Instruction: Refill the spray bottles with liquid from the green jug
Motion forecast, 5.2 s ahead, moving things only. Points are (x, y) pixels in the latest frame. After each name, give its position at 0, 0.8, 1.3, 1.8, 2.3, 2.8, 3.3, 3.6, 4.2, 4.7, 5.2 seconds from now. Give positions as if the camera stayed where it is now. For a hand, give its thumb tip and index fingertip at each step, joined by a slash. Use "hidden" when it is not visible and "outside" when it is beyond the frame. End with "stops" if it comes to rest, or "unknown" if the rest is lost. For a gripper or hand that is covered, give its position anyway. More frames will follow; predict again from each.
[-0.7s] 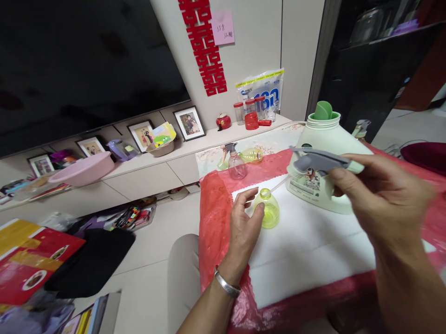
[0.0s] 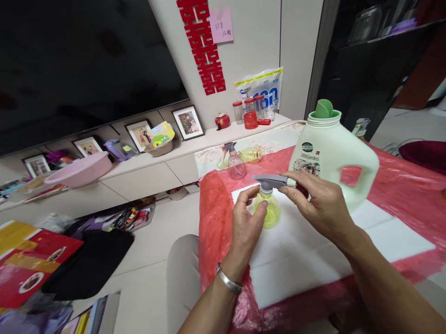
grey spray head with pale green trigger: (272, 182) (269, 185) (270, 185) (269, 185) (271, 186) (269, 187) (269, 190) (268, 189) (266, 190) (263, 187) (265, 185)
right hand: (285, 187)/(281, 178) (281, 190)/(278, 180) (283, 189)/(279, 181) (282, 189)/(278, 180) (277, 188)/(274, 188) (273, 195)/(268, 189) (270, 197)/(268, 189) (269, 197)/(267, 189) (266, 197)/(268, 189) (266, 198)/(268, 197) (267, 197)/(270, 194)

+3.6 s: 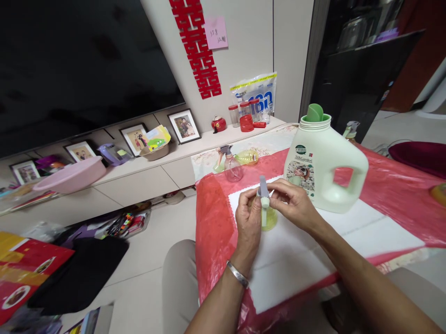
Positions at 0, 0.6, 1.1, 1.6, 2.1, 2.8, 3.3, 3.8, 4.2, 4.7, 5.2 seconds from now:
right hand: (265, 199)/(263, 191) (262, 199)/(263, 192) (262, 201)/(264, 199) (263, 200)/(266, 196) (265, 200)/(262, 194) (265, 200)/(263, 194) (266, 200)/(274, 206) (268, 216)/(265, 201) (297, 176)/(298, 183) (264, 199)/(261, 194) (259, 203)/(266, 197)

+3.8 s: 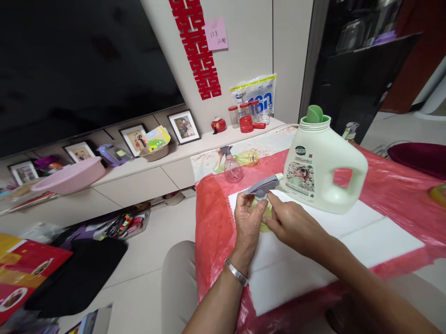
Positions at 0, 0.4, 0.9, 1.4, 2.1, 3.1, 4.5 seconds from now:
yellow translucent spray bottle: (266, 216) (267, 214) (267, 217) (267, 218) (266, 219) (266, 218) (277, 205)
grey spray head with pale green trigger: (263, 186) (269, 189) (265, 193) (258, 192) (260, 188) (262, 188) (292, 161)
left hand: (266, 199)/(256, 193) (261, 197)/(259, 192) (257, 197)/(257, 195) (259, 201)/(255, 193) (257, 200)/(256, 197) (255, 199)/(256, 197) (257, 203)/(274, 198)
right hand: (268, 217)/(264, 202) (297, 177)/(298, 183) (264, 200)/(261, 195) (259, 204)/(265, 198) (258, 204)/(262, 194) (256, 204)/(261, 196) (290, 185)/(288, 172)

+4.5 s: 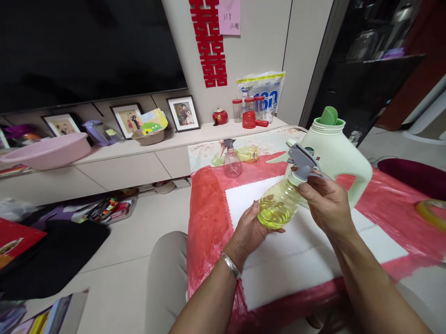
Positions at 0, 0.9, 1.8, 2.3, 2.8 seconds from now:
yellow translucent spray bottle: (279, 204) (360, 216) (368, 168) (366, 168) (380, 157)
grey spray head with pale green trigger: (302, 161) outside (382, 145) (380, 147) (387, 140)
left hand: (259, 201)/(275, 197) (269, 212)/(271, 198) (264, 206)/(269, 200) (263, 207)/(268, 199) (267, 209)/(267, 200)
right hand: (298, 186)/(294, 172) (355, 225)/(385, 183) (355, 169)/(380, 149) (370, 159)/(368, 158) (375, 167)/(375, 161)

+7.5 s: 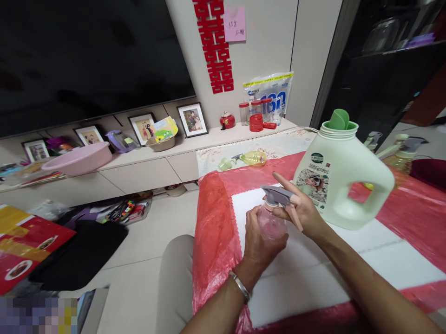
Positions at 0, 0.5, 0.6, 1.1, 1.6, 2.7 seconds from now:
pink translucent spray bottle: hidden (274, 222) (269, 220) (251, 212) (245, 207) (264, 209)
grey spray head with pink trigger: (280, 197) (345, 184) (403, 179) (292, 211) (278, 235) (286, 245)
right hand: (270, 210)/(273, 173) (311, 186)/(315, 157) (343, 179)/(361, 144) (294, 206)/(283, 199) (286, 231)/(277, 235) (355, 194)/(359, 179)

